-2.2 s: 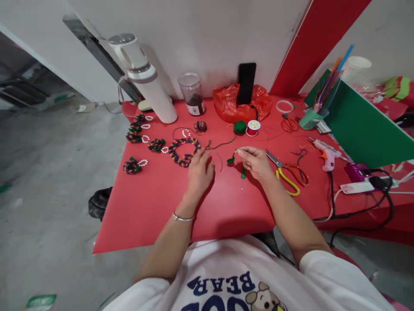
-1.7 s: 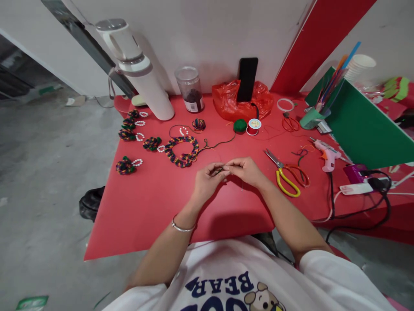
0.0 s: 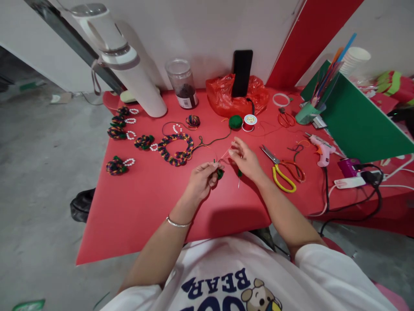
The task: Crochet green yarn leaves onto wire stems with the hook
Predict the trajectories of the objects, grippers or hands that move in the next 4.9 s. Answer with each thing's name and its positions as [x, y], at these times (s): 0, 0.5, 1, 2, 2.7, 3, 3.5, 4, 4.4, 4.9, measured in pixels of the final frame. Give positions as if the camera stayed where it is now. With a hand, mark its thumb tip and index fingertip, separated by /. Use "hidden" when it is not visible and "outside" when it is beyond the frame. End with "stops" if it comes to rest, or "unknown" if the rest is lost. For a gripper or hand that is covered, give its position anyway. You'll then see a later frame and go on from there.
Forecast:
left hand: [220, 163]/[222, 168] [219, 162]/[221, 168] [219, 162]/[219, 168] [217, 166]/[222, 172] [215, 161]/[214, 165] [212, 158]/[211, 162] [218, 160]/[216, 164] [223, 162]/[218, 166] [218, 162]/[217, 167] [215, 160]/[214, 164]
right hand: [228, 150]/[231, 139] [218, 158]/[228, 176] [220, 157]/[219, 161] [217, 164]/[219, 167] [218, 165]/[221, 167] [219, 164]/[221, 167] [216, 163]/[216, 169] [218, 162]/[221, 168] [218, 161]/[221, 167] [220, 155]/[220, 163]

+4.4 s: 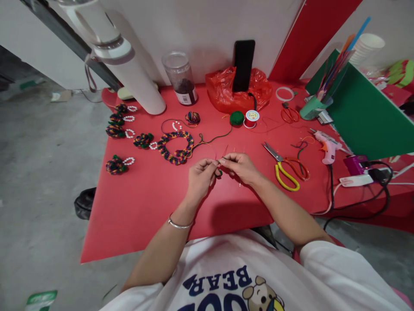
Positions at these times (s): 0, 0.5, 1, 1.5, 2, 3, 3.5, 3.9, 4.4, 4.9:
right hand: [219, 160]/[222, 166] [220, 154]/[221, 162] [223, 151]/[226, 160] [219, 163]/[223, 168] [220, 159]/[226, 165] [224, 161]/[220, 150] [220, 159]/[220, 151] [219, 158]/[220, 152] [221, 153]/[221, 149] [217, 158]/[218, 147]

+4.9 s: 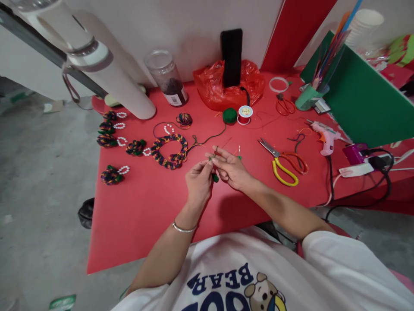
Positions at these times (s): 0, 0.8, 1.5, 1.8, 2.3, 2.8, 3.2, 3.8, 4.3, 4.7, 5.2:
left hand: [214, 160]/[211, 166] [211, 158]/[212, 162] [210, 157]/[209, 164] [211, 156]/[209, 162] [209, 156]/[207, 164] [207, 154]/[205, 160] [210, 156]/[208, 162] [209, 160]/[206, 165] [211, 163]/[210, 165] [225, 169]/[223, 173] [213, 163]/[212, 165]
right hand: [211, 160]/[211, 148] [214, 151]/[216, 144] [212, 159]/[213, 142] [212, 159]/[214, 142] [211, 160]/[212, 144] [212, 161]/[211, 145] [213, 158]/[213, 152] [212, 160]/[208, 165] [216, 163]/[214, 165] [212, 153]/[211, 152] [206, 136]/[196, 137]

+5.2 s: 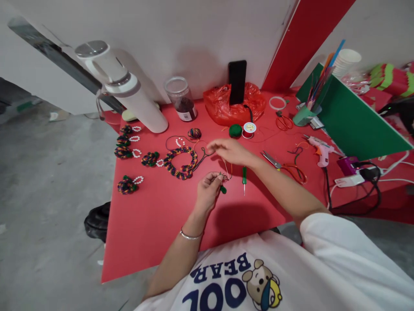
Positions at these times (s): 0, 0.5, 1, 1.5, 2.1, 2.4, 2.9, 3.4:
right hand: [216, 150]/[207, 151] [225, 176]/[225, 177] [226, 173]/[224, 174] [228, 173]/[225, 172] [225, 175]/[224, 177] [225, 176]/[222, 177] [222, 174]/[221, 174] [224, 173]/[222, 174]

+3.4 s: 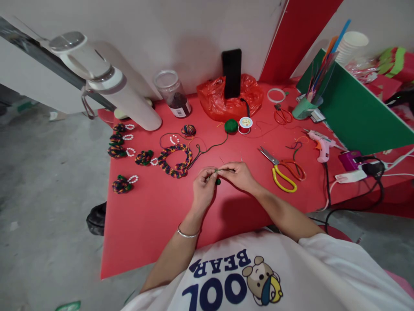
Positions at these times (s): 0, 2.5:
right hand: [218, 172]/[216, 172] [213, 172]/[219, 160]

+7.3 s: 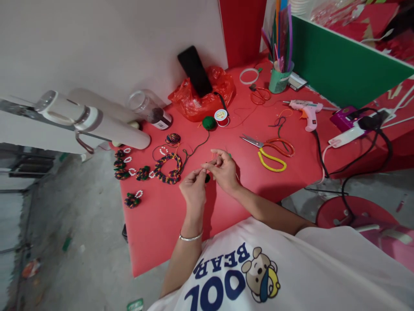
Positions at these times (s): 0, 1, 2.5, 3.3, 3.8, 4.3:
left hand: [205, 168]/[205, 170] [206, 169]/[203, 171] [197, 170]/[196, 171] [199, 171]/[202, 171] [204, 173]/[203, 171] [197, 173]/[198, 172]
right hand: [203, 163]/[211, 151] [202, 164]/[208, 155] [201, 170]/[200, 160] [200, 168]/[201, 154] [201, 166]/[203, 156] [199, 171]/[199, 157]

